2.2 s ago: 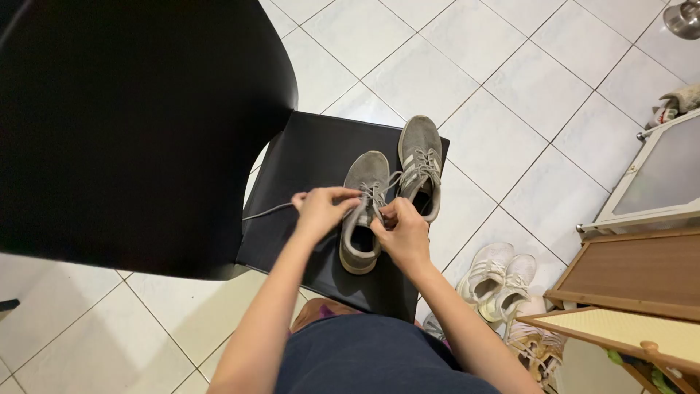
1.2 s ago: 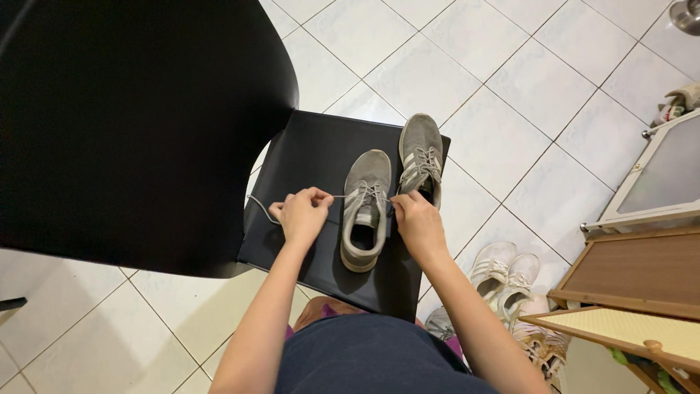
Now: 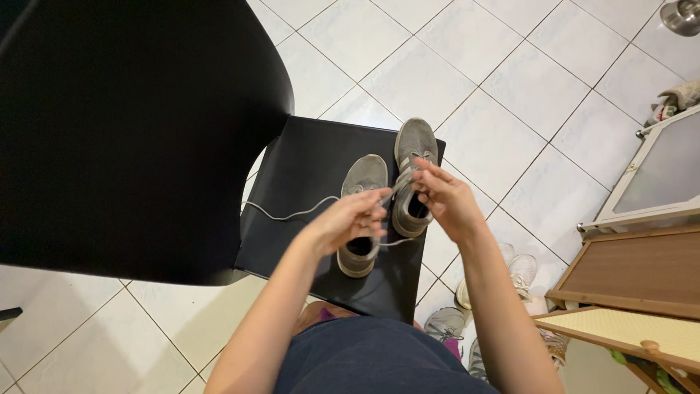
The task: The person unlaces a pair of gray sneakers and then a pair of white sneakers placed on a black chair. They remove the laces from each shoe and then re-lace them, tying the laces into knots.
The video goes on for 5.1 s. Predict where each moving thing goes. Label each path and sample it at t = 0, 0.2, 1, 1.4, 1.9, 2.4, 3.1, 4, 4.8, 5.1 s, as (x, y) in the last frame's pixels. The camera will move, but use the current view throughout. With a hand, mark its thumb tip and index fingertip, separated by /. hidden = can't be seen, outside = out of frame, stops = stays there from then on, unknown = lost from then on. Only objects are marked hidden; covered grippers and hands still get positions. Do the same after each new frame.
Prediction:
left hand: (374, 193)/(388, 195) (360, 190)/(373, 205) (366, 204)/(366, 199) (361, 194)/(366, 188) (368, 202)/(374, 189) (360, 206)/(359, 197) (348, 198)/(355, 196) (352, 200)/(358, 201) stops
right hand: (425, 172)/(416, 160) (433, 176)/(431, 153) (399, 184)/(390, 171) (378, 194)/(373, 192) (377, 201)/(378, 193) (376, 193)/(376, 190) (363, 203)/(368, 201) stops

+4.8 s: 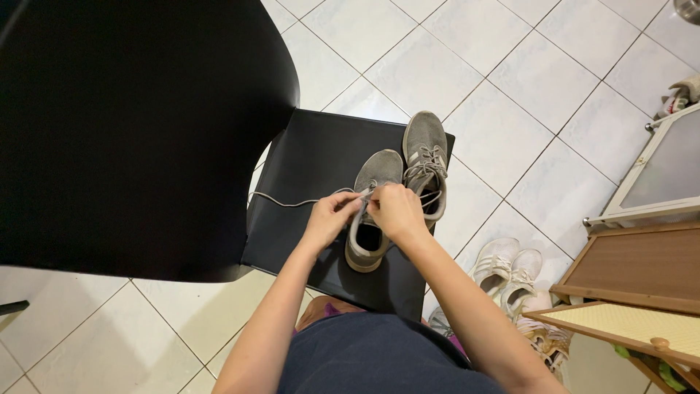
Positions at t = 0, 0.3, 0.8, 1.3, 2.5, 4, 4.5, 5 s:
gray sneaker with white stripes: (369, 210) (368, 212) (370, 212) (370, 212) (372, 211) (368, 227) (372, 214) (375, 211)
gray shoelace: (370, 192) (369, 193) (367, 198) (373, 196) (375, 196) (376, 215) (379, 200) (378, 198)
left hand: (356, 202)/(361, 199) (359, 202)/(362, 200) (300, 212)/(295, 213) (353, 202)/(353, 203) (353, 185)/(351, 197) (409, 172)/(419, 169) (367, 200)/(363, 199) (376, 214)/(371, 212)
right hand: (373, 202)/(375, 201) (370, 203)/(374, 202) (372, 218)/(382, 194) (377, 215)/(387, 214) (381, 214)/(391, 213) (382, 204)/(378, 215) (380, 224)/(392, 205) (389, 220)/(387, 209)

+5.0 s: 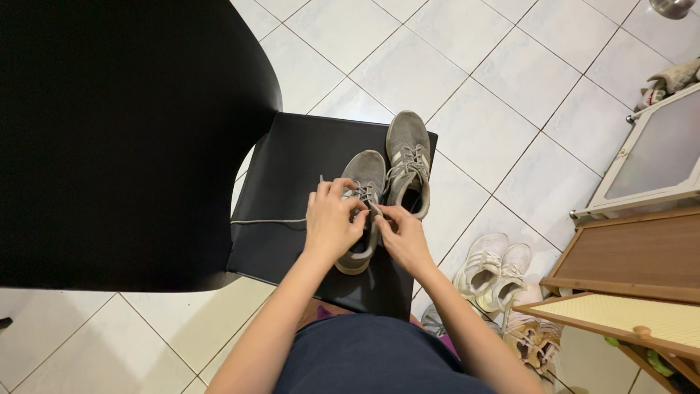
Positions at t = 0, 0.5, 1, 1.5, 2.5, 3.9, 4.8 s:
left hand: (364, 214)/(360, 211) (366, 214)/(362, 212) (368, 213)/(365, 212) (370, 211)/(365, 210) (372, 222)/(345, 185) (360, 210)/(355, 208) (317, 189)/(323, 186)
right hand: (379, 218)/(376, 208) (385, 216)/(379, 209) (381, 217)/(379, 209) (382, 208)/(384, 205) (428, 194)/(429, 187) (381, 221)/(382, 209) (421, 211)/(406, 198)

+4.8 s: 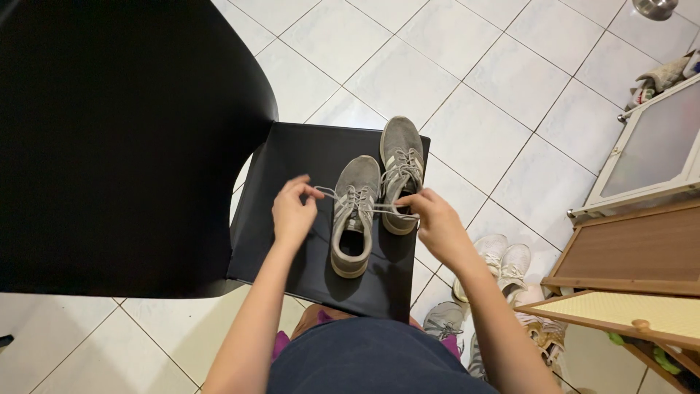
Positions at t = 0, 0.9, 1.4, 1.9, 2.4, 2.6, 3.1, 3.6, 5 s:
gray shoelace: (357, 202) (362, 200) (364, 204) (365, 200) (365, 200) (369, 202) (364, 201) (369, 204) (373, 205)
left hand: (312, 195)/(317, 191) (356, 212)/(360, 209) (361, 227)/(356, 225) (365, 222)/(359, 221) (365, 219)/(362, 217) (364, 219)/(359, 206) (363, 219)/(363, 202) (355, 221)/(348, 191) (362, 195)/(363, 187)
right hand: (415, 213)/(399, 201) (370, 213)/(380, 207) (378, 226)/(378, 221) (379, 222)/(376, 218) (377, 217)/(376, 216) (414, 207)/(410, 207) (383, 224)/(383, 214) (407, 253)/(410, 251) (377, 216)/(368, 223)

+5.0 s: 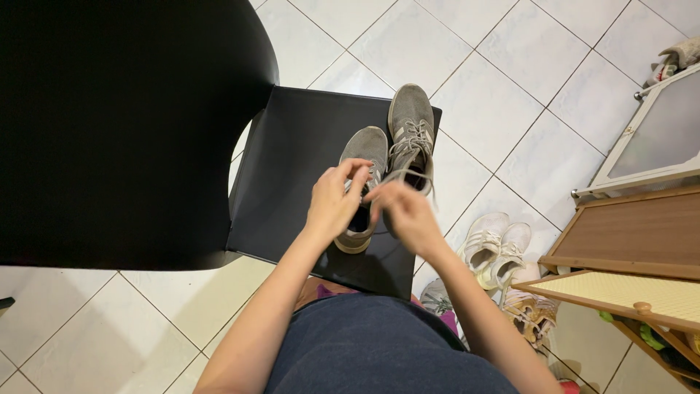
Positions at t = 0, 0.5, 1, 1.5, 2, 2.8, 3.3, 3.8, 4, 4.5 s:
gray shoelace: (377, 181) (370, 178) (370, 180) (364, 178) (367, 177) (363, 182) stops
left hand: (367, 170)/(368, 161) (379, 199)/(385, 208) (374, 201)/(369, 197) (347, 186)/(346, 183) (347, 188)/(347, 187) (342, 190)/(345, 182) (317, 191)/(319, 181) (313, 186)/(316, 184) (348, 192)/(351, 188) (343, 196)/(340, 197)
right hand: (381, 193)/(371, 200) (397, 200)/(382, 180) (398, 180)/(388, 169) (363, 195)/(366, 192) (358, 192)/(365, 193) (384, 194)/(380, 179) (388, 204)/(381, 186) (383, 199)/(382, 189) (383, 197)/(381, 189) (388, 201)/(390, 204)

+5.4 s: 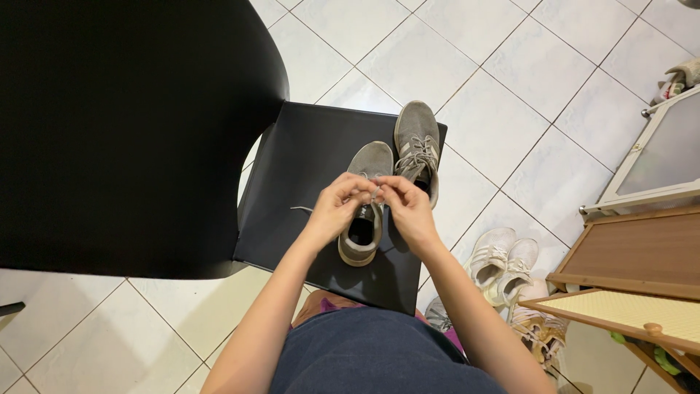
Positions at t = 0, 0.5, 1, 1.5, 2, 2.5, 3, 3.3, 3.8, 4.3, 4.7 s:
left hand: (367, 196)/(372, 193) (367, 195)/(368, 185) (367, 195)/(363, 193) (369, 189)/(358, 193) (335, 189)/(334, 196) (333, 203)/(331, 208) (364, 224)/(362, 215) (362, 208)/(359, 201) (353, 230)/(358, 225) (354, 231)/(356, 224) (355, 236)/(335, 220)
right hand: (383, 189)/(375, 182) (377, 205)/(369, 191) (373, 198)/(370, 190) (373, 202)/(378, 194) (402, 216)/(403, 203) (398, 216)/(396, 206) (380, 216)/(375, 194) (371, 213)/(372, 202) (371, 237)/(364, 230) (372, 230)/(364, 230) (416, 205)/(415, 197)

